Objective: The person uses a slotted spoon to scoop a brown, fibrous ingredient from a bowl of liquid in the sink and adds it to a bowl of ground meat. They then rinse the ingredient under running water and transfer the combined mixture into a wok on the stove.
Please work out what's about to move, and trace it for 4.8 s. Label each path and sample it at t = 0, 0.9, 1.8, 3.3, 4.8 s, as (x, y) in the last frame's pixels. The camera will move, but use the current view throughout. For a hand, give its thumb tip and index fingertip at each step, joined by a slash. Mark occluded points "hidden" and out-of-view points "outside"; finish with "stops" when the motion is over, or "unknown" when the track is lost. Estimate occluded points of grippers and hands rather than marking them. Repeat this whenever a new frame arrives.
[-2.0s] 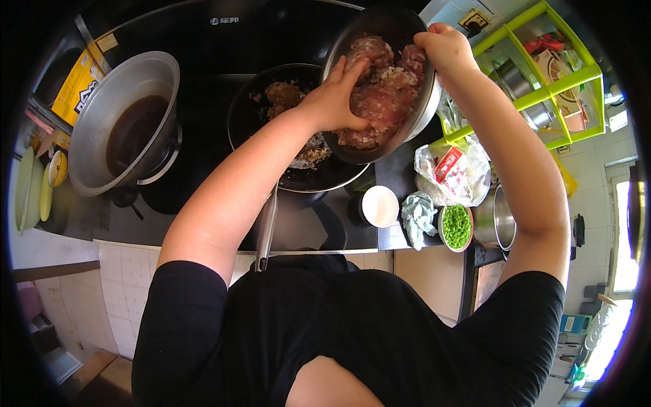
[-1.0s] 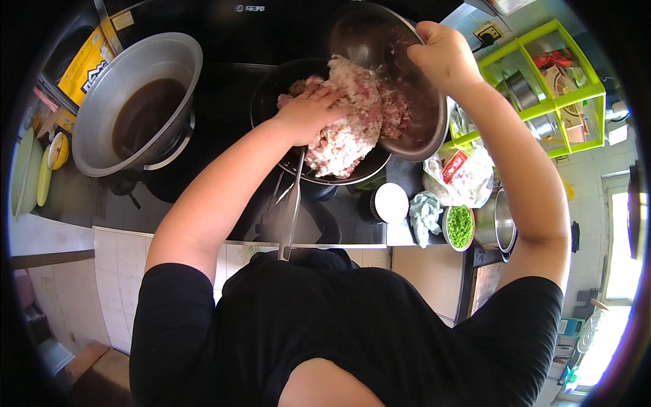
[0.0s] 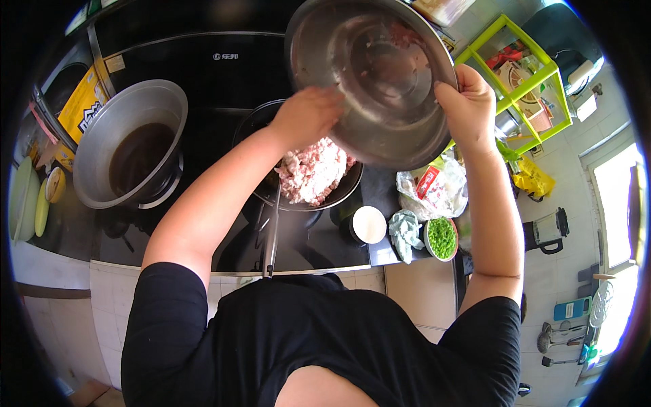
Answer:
stainless steel mixing bowl: (370, 81) (355, 93) (365, 101) (384, 112) (347, 125)
left hand: (330, 128)/(340, 107) (350, 142)/(360, 139) (327, 124)/(327, 103) (311, 143)/(317, 113) (391, 69)/(389, 75)
right hand: (438, 86)/(448, 94) (425, 98)/(436, 103) (427, 108)/(436, 118) (448, 127)/(458, 140) (414, 152)/(414, 143)

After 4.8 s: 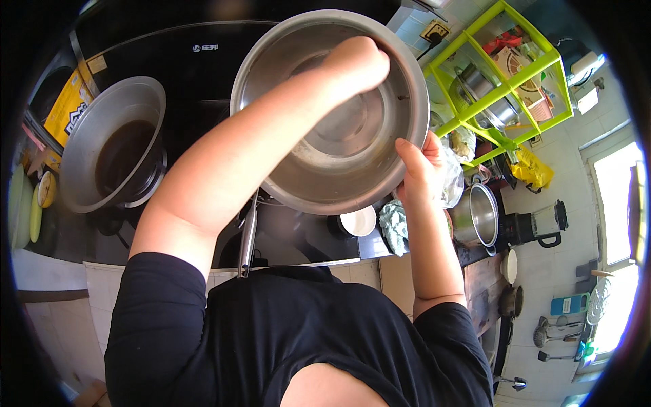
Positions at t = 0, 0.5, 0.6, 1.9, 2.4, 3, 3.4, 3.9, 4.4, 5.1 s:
stainless steel mixing bowl: (330, 112) (316, 117) (319, 124) (432, 155) (394, 149) (375, 142) stops
long-handled metal spatula: (251, 219) (251, 219) (251, 219) (251, 219) (251, 219) (260, 218) (285, 220) (307, 183) (312, 179) (274, 179)
left hand: (376, 51)/(375, 57) (379, 102)/(378, 93) (332, 66)/(333, 62) (267, 140)/(268, 130) (268, 149)/(267, 117) (243, 215)/(258, 213) (284, 216)/(293, 204) (309, 207)/(313, 181) (281, 191)/(289, 193) (232, 179)/(260, 162)
right hand: (402, 141)/(403, 131) (399, 134)/(407, 141) (399, 137)/(408, 148) (463, 184)/(465, 199) (419, 164)/(421, 174) (402, 172)/(400, 183) (347, 206)/(340, 214) (335, 205)/(338, 203) (395, 209)/(369, 229) (299, 174)/(292, 127)

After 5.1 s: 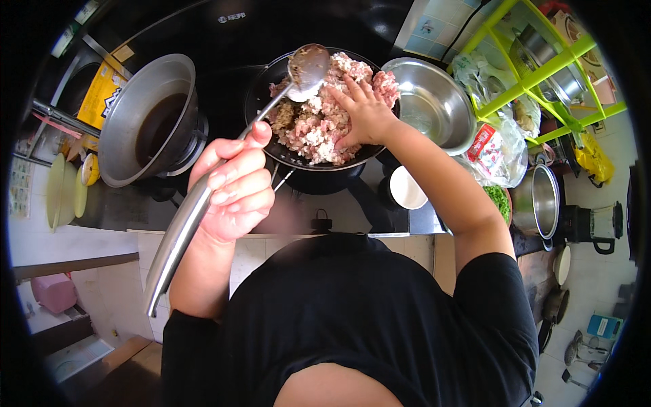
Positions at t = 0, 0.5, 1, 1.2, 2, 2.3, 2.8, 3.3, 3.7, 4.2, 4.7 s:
long-handled metal spatula: (239, 142) (250, 173) (283, 175) (276, 177) (278, 185) (271, 186) (270, 185) (269, 182) (264, 179) (270, 183) (244, 176)
left hand: (242, 144)/(269, 124) (249, 175)/(270, 154) (278, 182)/(304, 167) (269, 177)/(297, 164) (271, 188)/(296, 173) (267, 188)/(291, 172) (264, 185)/(289, 171) (262, 182)/(287, 166) (256, 184)/(282, 166) (257, 194)/(282, 177) (232, 200)/(248, 174)
right hand: (343, 137)/(331, 87) (339, 100)/(335, 78) (339, 101)/(314, 79) (336, 112)/(315, 95) (335, 88)/(326, 74) (346, 120)/(323, 103) (347, 110)/(325, 100) (347, 109)/(330, 102) (325, 117)/(315, 100) (323, 84)/(320, 72) (346, 126)/(329, 85)

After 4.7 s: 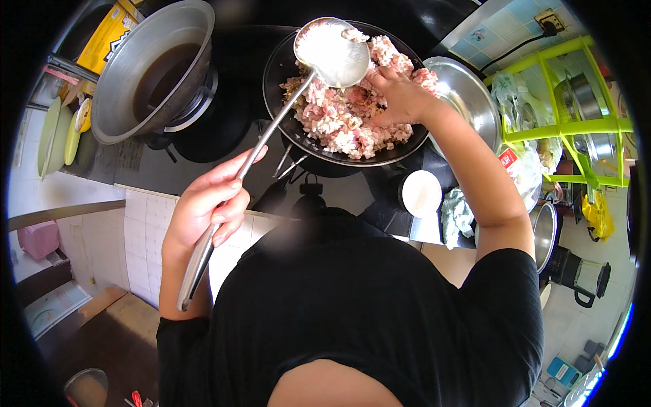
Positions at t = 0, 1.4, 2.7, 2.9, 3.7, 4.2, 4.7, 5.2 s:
long-handled metal spatula: (254, 155) (260, 132) (277, 139) (275, 143) (278, 133) (278, 140) (267, 130) (268, 134)
left hand: (235, 182)/(259, 152) (244, 173)/(246, 149) (251, 181)/(256, 158) (254, 177)/(260, 154) (263, 151)/(286, 137) (265, 156)/(286, 144) (249, 159)/(272, 140) (248, 167)/(268, 148)
right hand: (375, 115)/(366, 66) (377, 72)/(372, 72) (354, 67)/(351, 42) (326, 84)/(319, 65) (364, 37)/(375, 24) (355, 45)/(349, 25) (367, 42)/(361, 29) (374, 41)/(361, 38)

